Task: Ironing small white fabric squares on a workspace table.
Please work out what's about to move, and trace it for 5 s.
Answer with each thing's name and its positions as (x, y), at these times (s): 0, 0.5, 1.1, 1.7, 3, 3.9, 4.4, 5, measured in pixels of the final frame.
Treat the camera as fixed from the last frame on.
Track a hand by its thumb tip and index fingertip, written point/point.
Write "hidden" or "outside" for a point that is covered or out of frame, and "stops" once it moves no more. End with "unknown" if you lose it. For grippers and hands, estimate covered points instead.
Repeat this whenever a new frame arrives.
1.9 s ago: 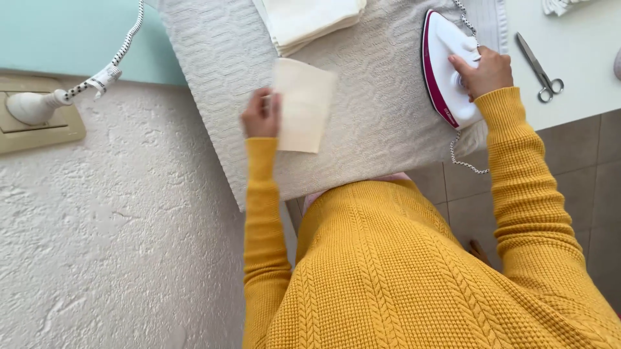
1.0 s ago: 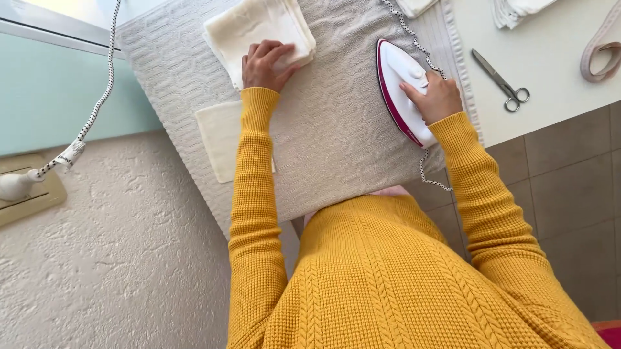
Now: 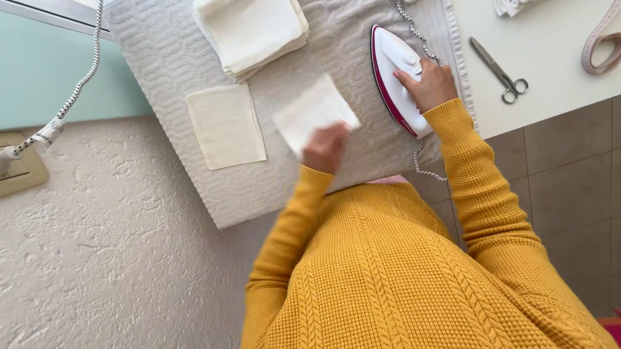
white and magenta iron: (402, 80) (361, 118) (388, 105) (388, 102) (386, 108) (334, 125) (324, 136) (325, 139)
cream fabric square: (316, 116) (331, 133) (331, 133) (318, 140) (320, 140) (304, 144) stops
left hand: (345, 134)/(345, 128) (336, 138)/(319, 114) (334, 141)/(317, 118) (339, 106)/(336, 104) (321, 138)/(311, 118) (317, 162)/(299, 142) (314, 167)/(296, 147) (313, 169)/(299, 148)
right hand: (394, 72)/(414, 73) (354, 125)/(375, 117) (384, 103)/(406, 95) (350, 139)/(351, 130) (393, 114)/(410, 95) (333, 138)/(353, 127) (318, 145)/(338, 133) (320, 146)/(338, 134)

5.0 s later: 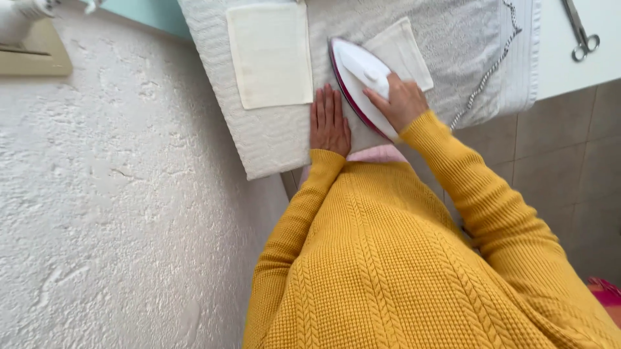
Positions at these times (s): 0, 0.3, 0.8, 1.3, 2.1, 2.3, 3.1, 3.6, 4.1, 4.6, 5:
white and magenta iron: (366, 84) (368, 84) (370, 85) (364, 77) (368, 79) (373, 88) (374, 69) (380, 66) (387, 71) (390, 63) (394, 64)
left hand: (344, 118)/(334, 90) (346, 118)/(336, 89) (345, 118)/(336, 89) (344, 119)/(335, 88) (353, 113)/(333, 82) (354, 113)/(334, 84) (353, 111)/(335, 82) (353, 114)/(335, 83) (361, 101)/(346, 70) (364, 97)/(347, 66) (364, 96)/(346, 66)
right hand: (364, 88)/(384, 79) (365, 87)/(387, 78) (369, 91)/(390, 81) (366, 88)/(391, 83) (365, 84)/(389, 78) (374, 94)/(395, 85) (374, 78)/(395, 75) (377, 69)/(402, 67) (386, 74)/(409, 70) (391, 69)/(412, 70) (393, 64)/(415, 65)

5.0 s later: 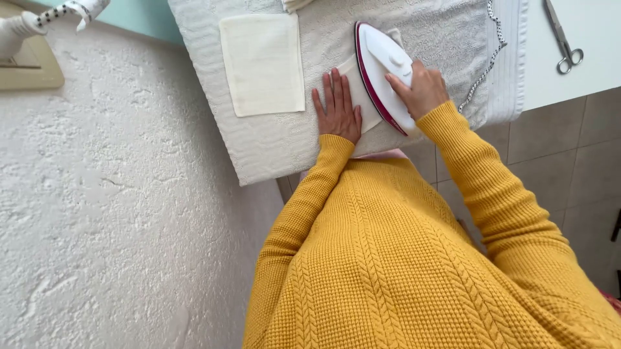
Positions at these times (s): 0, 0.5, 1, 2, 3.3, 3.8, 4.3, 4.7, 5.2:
white and magenta iron: (388, 74) (386, 71) (386, 61) (400, 67) (360, 91) (346, 88) (355, 100) (353, 93) (363, 105)
left hand: (359, 105)/(341, 76) (357, 100)/(337, 71) (363, 92)/(349, 61) (364, 96)/(354, 64) (330, 124)/(326, 102) stops
right hand: (386, 74)/(408, 75) (386, 72)/(409, 69) (388, 70)/(410, 71) (399, 64)/(423, 61) (360, 92)/(385, 80) (347, 96)/(371, 91) (356, 109)/(380, 100) (353, 102)/(378, 93) (362, 105)/(386, 94)

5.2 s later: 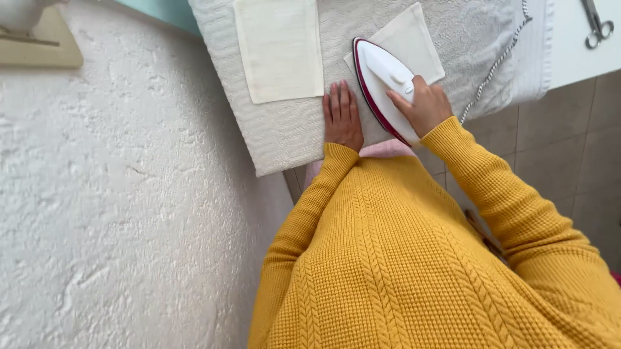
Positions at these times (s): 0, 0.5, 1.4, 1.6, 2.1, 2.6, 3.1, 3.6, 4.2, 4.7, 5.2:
white and magenta iron: (388, 87) (386, 60) (402, 62) (395, 48) (414, 55) (402, 41) (415, 47) (421, 40) (429, 38) (437, 32) (482, 31)
left hand: (354, 111)/(349, 88) (355, 111)/(349, 85) (353, 110)/(349, 87) (351, 113)/(348, 88) (350, 107)/(349, 84) (378, 73)/(364, 41) (376, 70)/(366, 37) (376, 68)/(366, 35) (388, 47)/(385, 11) (392, 46)/(394, 13) (373, 54)/(357, 28)
right hand: (387, 87)/(411, 75) (385, 64)/(411, 60) (401, 66)/(428, 60) (396, 50)/(422, 46) (412, 58)/(435, 55) (402, 47)/(427, 44) (411, 45)/(434, 45) (420, 40)/(442, 39) (429, 33)/(450, 34) (435, 31)/(454, 38) (484, 20)/(507, 26)

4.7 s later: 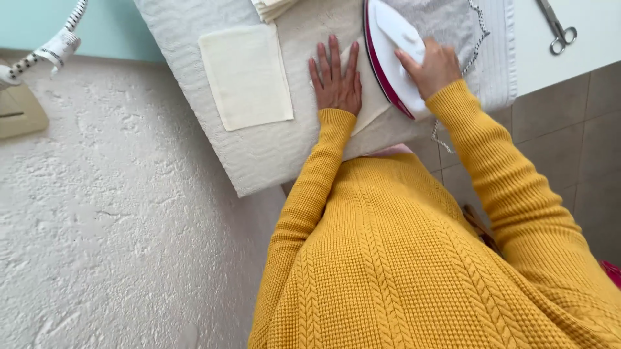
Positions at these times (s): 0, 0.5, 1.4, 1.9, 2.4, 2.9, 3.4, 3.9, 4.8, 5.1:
white and magenta iron: (399, 54) (444, 48) (464, 34) (454, 44) (359, 76) (348, 85) (344, 76) (352, 89) (357, 88) (360, 83)
cream fabric square: (362, 81) (365, 85) (368, 62) (362, 76) stops
left hand: (359, 70)/(355, 41) (342, 78)/(323, 57) (352, 115)/(350, 98) (335, 113)/(330, 90) (331, 114)/(313, 89) (330, 114)/(313, 89) (325, 116)/(314, 90) stops
right hand: (398, 52)/(420, 56) (446, 37)/(471, 39) (401, 73)/(402, 73) (453, 39)/(468, 26) (357, 81)/(382, 71) (345, 86)/(368, 75) (343, 81)/(368, 76) (351, 94)/(373, 88) (353, 87)/(377, 79) (358, 83)/(383, 72)

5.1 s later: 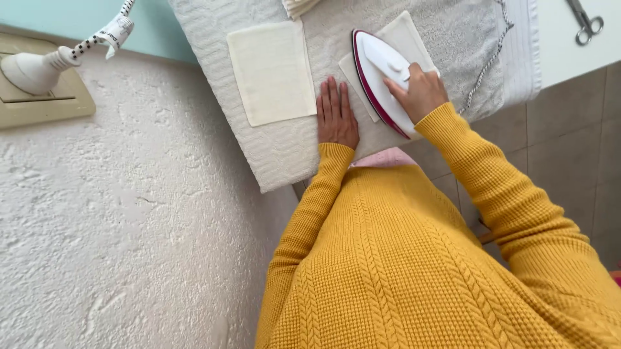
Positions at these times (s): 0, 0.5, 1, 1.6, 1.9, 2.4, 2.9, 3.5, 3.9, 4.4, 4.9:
white and magenta iron: (386, 79) (385, 63) (391, 69) (397, 57) (401, 54) (403, 57) (410, 52) (411, 49) (429, 55) (366, 62) (365, 84)
left hand: (348, 108)/(341, 82) (349, 113)/(341, 85) (366, 96)/(351, 67) (365, 91)/(352, 62) (364, 91)/(351, 62) (376, 84)/(365, 52) (377, 79)/(365, 47) (376, 76)/(364, 45) (374, 81)/(360, 51) (341, 123)/(333, 99) (345, 121)/(332, 96)
right hand: (385, 78)/(409, 69) (385, 67)/(410, 61) (389, 70)/(414, 65) (397, 58)/(421, 58) (400, 55)/(425, 53) (401, 57)/(425, 58) (407, 49)/(432, 49) (410, 50)/(435, 47) (430, 42)/(451, 41) (367, 66)/(390, 63) (362, 82)/(387, 70)

